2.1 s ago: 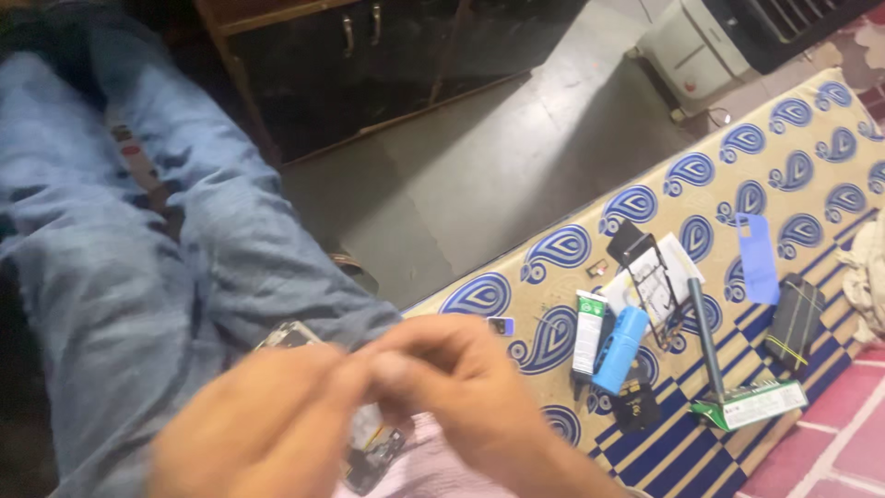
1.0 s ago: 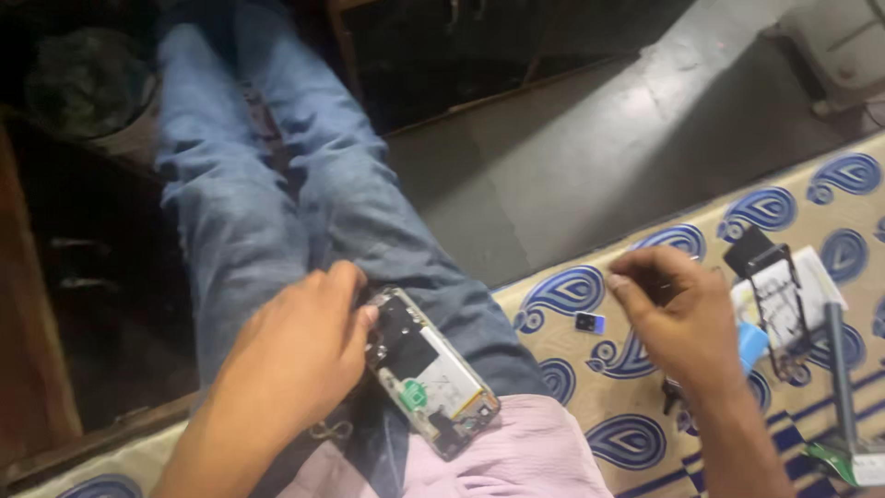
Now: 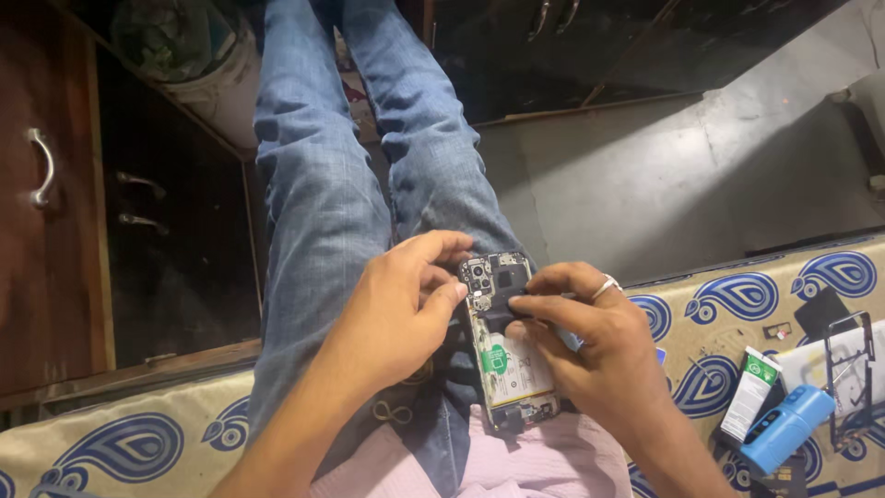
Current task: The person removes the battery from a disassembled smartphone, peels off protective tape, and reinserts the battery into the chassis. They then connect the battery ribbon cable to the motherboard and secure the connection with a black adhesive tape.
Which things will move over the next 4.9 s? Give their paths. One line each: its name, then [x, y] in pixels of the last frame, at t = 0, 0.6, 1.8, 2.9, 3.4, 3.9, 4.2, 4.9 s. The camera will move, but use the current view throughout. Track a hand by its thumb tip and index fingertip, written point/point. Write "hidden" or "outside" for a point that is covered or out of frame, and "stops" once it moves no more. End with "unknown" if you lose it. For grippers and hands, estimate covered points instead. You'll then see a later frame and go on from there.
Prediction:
opened smartphone chassis: [507, 342] [505, 343] [525, 330] [525, 330] [525, 330] [517, 345] stops
white phone battery with green tab: [512, 365] [509, 357] [539, 343] [539, 343] [539, 343] [521, 359] stops
black motherboard cover plate: [499, 284] [502, 282] [713, 397] [702, 386] stops
left hand: [460, 286]/[467, 244] [483, 326]/[472, 252] [763, 371]/[777, 341] [834, 489]/[826, 459] [780, 433]/[777, 402] [517, 274]/[528, 239] [483, 289]/[485, 258] [477, 284]/[473, 261]
right hand: [513, 332]/[514, 302] [550, 290]/[546, 282] [759, 405]/[753, 386] [828, 431]/[836, 453] unknown

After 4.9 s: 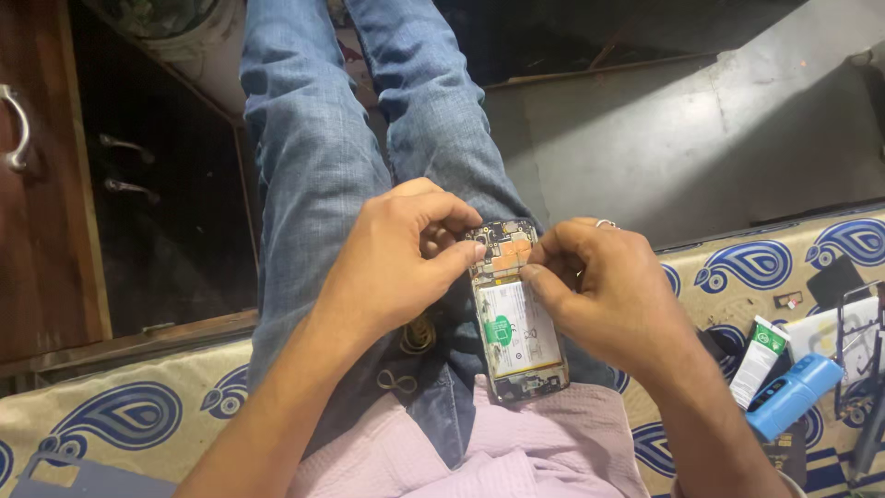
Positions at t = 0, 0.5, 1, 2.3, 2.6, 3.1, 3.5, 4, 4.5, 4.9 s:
opened smartphone chassis: [516, 311] [509, 308] [509, 303] [505, 261] [500, 225] [493, 231] stops
white phone battery with green tab: [519, 326] [510, 323] [503, 312] [516, 278] [512, 238] [504, 243] [499, 231] stops
left hand: [477, 247]/[474, 223] [477, 249]/[476, 220] [476, 257]/[470, 225] [482, 223]/[453, 206] [463, 190]/[439, 182] [462, 200]/[429, 190] [464, 201]/[430, 190] [460, 194]/[436, 183] [482, 248]/[437, 172] [473, 257]/[444, 153]
right hand: [530, 272]/[540, 264] [528, 316]/[525, 289] [504, 358]/[503, 277] [508, 356]/[519, 323] [515, 293]/[524, 284] [491, 291]/[514, 250] [495, 260]/[505, 257] [486, 293]/[502, 264] [508, 275]/[514, 269] [493, 280]/[520, 278]

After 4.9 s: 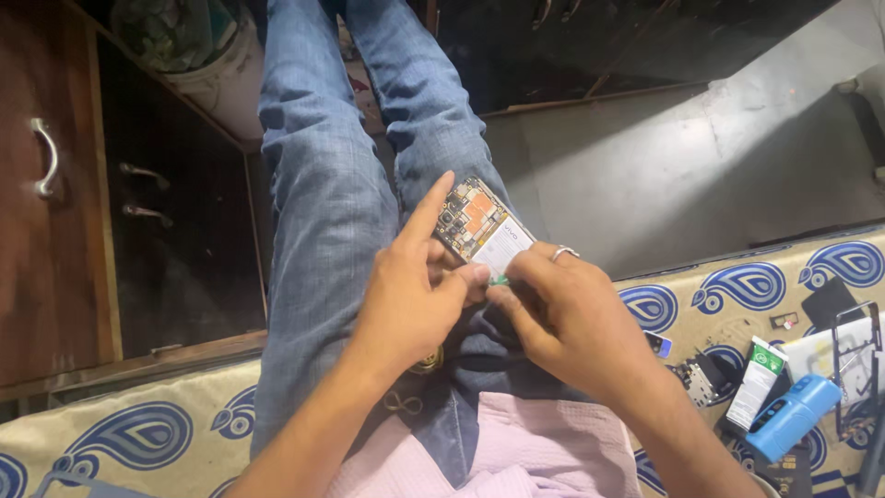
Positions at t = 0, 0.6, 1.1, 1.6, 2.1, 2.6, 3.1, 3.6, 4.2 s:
opened smartphone chassis: [495, 243] [499, 246] [503, 250] [505, 262] [477, 258] [481, 260] stops
white phone battery with green tab: [503, 250] [507, 253] [519, 253] [563, 243] [566, 241] [562, 244] [568, 244] [569, 247] [515, 256]
orange ribbon cable: hidden hidden hidden [552, 253] [555, 249] [553, 253] [558, 252] [559, 255] [521, 273]
left hand: [479, 274]/[451, 177] [477, 275]/[458, 184] [478, 268]/[457, 182] [463, 257]/[454, 188] [428, 239]/[440, 168] [432, 241]/[444, 171] [438, 242]/[447, 173] [443, 243]/[448, 173] [499, 259]/[508, 182]
right hand: [498, 296]/[523, 294] [510, 285]/[525, 286] [526, 278]/[535, 281] [594, 232]/[585, 238] [607, 227]/[625, 253] [601, 230]/[618, 253] [609, 231]/[627, 254] [611, 238]/[630, 262] [547, 258]/[559, 271]

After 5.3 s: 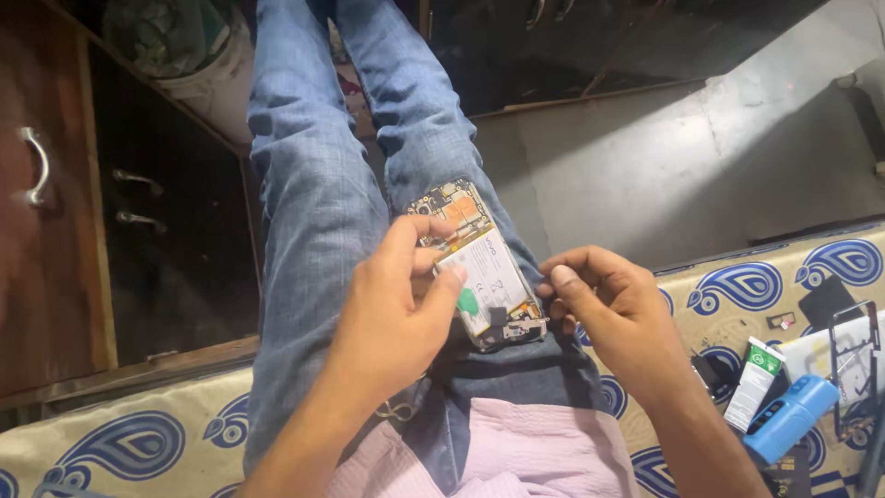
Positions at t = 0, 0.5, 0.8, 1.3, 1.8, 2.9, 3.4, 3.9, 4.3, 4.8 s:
right hand: [557, 275]/[541, 275] [547, 302]/[538, 294] [546, 306]/[533, 297] [537, 345]/[544, 316] [538, 347]/[549, 316] [536, 344]/[539, 320] [535, 325]/[532, 308] [531, 324]/[532, 314] [535, 321]/[532, 312] [559, 314]/[536, 281]

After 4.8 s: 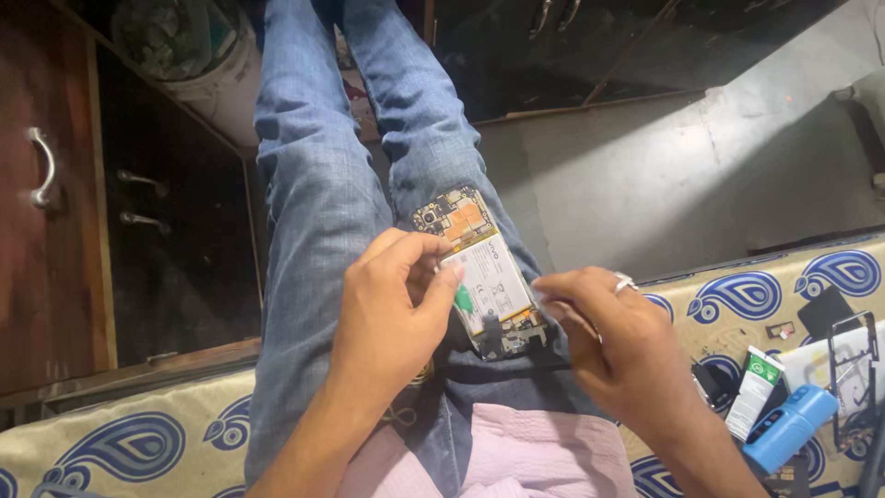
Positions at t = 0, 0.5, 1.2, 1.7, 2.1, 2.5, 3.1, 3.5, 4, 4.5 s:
right hand: [564, 318]/[541, 284] [566, 338]/[516, 253] [558, 335]/[509, 249] [565, 350]/[502, 254] [585, 342]/[531, 242] [539, 325]/[542, 245] [558, 312]/[546, 255] [563, 301]/[548, 256] [563, 275]/[547, 249] [553, 307]/[540, 270]

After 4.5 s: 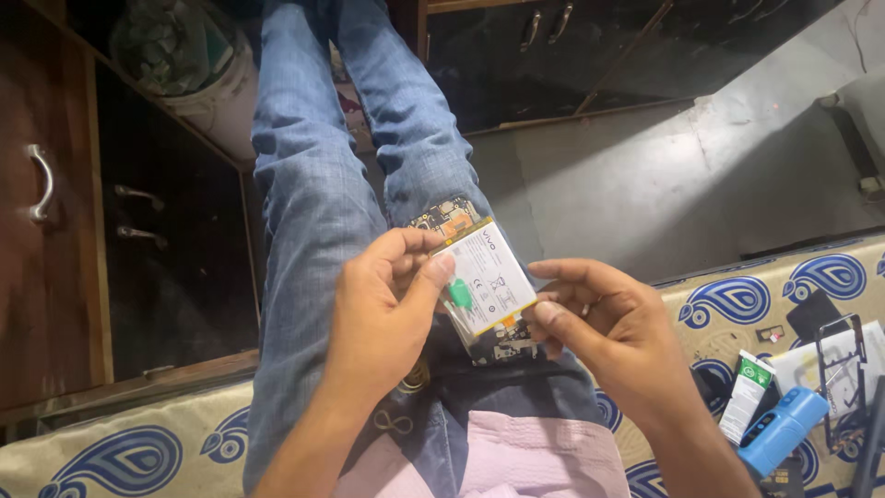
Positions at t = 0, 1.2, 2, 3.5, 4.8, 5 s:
white phone battery with green tab: [485, 278] [501, 289] [540, 345] [541, 340] [509, 289] [518, 285]
orange ribbon cable: hidden hidden [536, 359] [519, 278] [525, 260] [536, 252]
left hand: [448, 259]/[450, 248] [466, 278]/[468, 263] [494, 396]/[506, 375] [467, 205]/[471, 217] [485, 222]/[479, 198] [491, 256]/[480, 216]
right hand: [544, 311]/[532, 274] [544, 307]/[526, 278] [588, 336]/[577, 324] [571, 351]/[565, 319] [540, 293]/[511, 299] [547, 289]/[516, 292]

